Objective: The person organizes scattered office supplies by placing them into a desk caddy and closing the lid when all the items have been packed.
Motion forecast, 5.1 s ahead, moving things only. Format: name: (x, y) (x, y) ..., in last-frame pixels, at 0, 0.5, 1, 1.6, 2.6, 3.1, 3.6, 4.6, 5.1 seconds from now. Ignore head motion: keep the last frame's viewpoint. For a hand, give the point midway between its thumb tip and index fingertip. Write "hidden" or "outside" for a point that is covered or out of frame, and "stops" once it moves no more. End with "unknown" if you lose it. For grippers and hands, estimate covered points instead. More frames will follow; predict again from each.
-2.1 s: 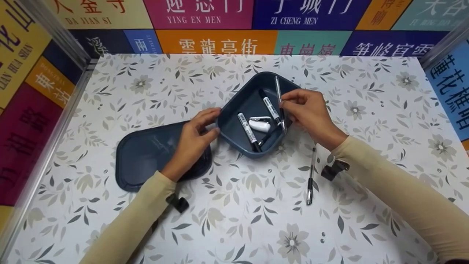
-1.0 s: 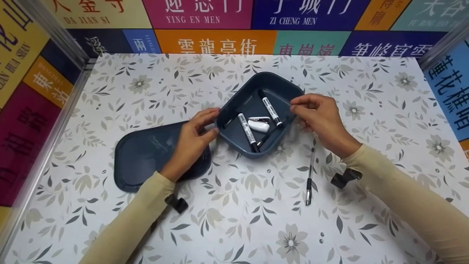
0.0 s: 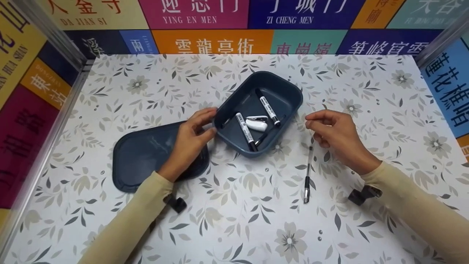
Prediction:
right hand: (309, 119) (315, 129) (320, 138) (319, 149) (318, 161) (315, 159) (313, 158) (311, 158) (309, 155)

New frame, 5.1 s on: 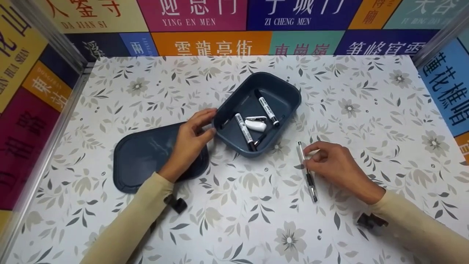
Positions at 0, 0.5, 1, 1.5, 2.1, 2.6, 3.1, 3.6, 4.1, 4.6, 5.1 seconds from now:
clear pen with black grip: (308, 172) (307, 166) (302, 159) (295, 152) (290, 145) (289, 140) (285, 136) (281, 132) (279, 127) (278, 123) (275, 120)
right hand: (308, 155) (308, 149) (303, 143) (298, 136) (292, 129) (291, 124) (288, 119) (284, 115) (282, 111) (280, 108) (279, 105)

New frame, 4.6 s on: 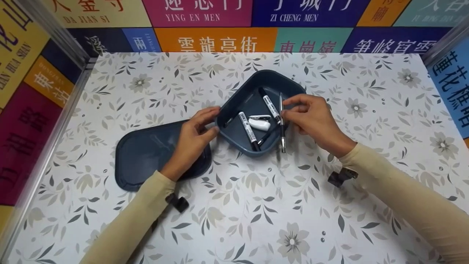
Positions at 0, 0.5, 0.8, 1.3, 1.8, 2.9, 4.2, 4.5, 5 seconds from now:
clear pen with black grip: (282, 122) (280, 119) (279, 118) (276, 112) (275, 118) stops
left hand: (224, 116) (224, 116) (224, 116) (224, 116) (224, 116) (219, 113) (185, 146) (172, 151) (152, 159)
right hand: (285, 107) (284, 104) (282, 101) (280, 96) (282, 92) (284, 102) (231, 145) (227, 154) (222, 161)

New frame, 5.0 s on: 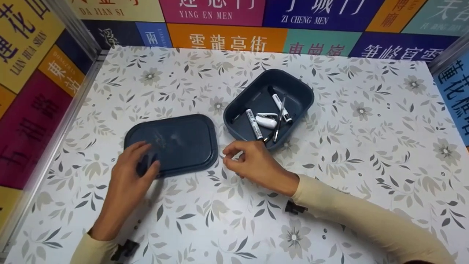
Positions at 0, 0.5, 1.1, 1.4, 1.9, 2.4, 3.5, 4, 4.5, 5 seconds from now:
dark blue plastic lid: (171, 146) (171, 146) (171, 146) (170, 147) (167, 147) (162, 141) (194, 122) (214, 115) (232, 111) (249, 108)
left hand: (160, 150) (145, 157) (135, 161) (135, 163) (125, 164) (119, 161) (149, 143) (169, 134) (188, 128) (203, 123)
right hand: (229, 155) (225, 157) (222, 159) (220, 159) (217, 150) (216, 143) (249, 127) (268, 120) (286, 119) (304, 117)

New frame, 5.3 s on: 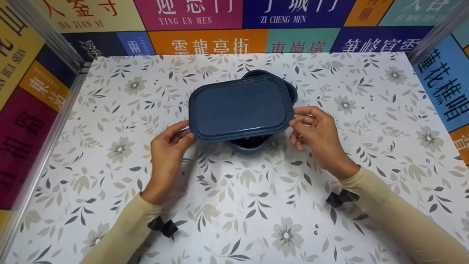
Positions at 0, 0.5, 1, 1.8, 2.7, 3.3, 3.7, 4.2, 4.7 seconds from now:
dark blue plastic lid: (241, 109) (251, 106) (261, 105) (267, 104) (269, 94) (271, 91) (277, 79) (273, 83) (271, 87)
left hand: (197, 126) (206, 121) (215, 117) (221, 113) (221, 109) (222, 109) (224, 104) (221, 104) (218, 105)
right hand: (295, 115) (303, 115) (314, 117) (320, 117) (323, 109) (327, 105) (336, 96) (332, 101) (330, 105)

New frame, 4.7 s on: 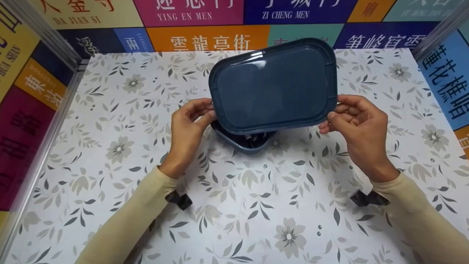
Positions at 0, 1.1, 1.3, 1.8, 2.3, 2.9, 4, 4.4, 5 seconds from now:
dark blue plastic lid: (273, 86) (269, 94) (271, 94) (266, 103) (264, 100) (259, 95) (266, 112) (263, 112) (259, 109)
left hand: (219, 104) (221, 90) (229, 91) (235, 92) (233, 101) (228, 101) (233, 110) (230, 109) (229, 100)
right hand: (335, 104) (334, 115) (335, 117) (331, 121) (320, 130) (320, 130) (310, 109) (304, 114) (298, 119)

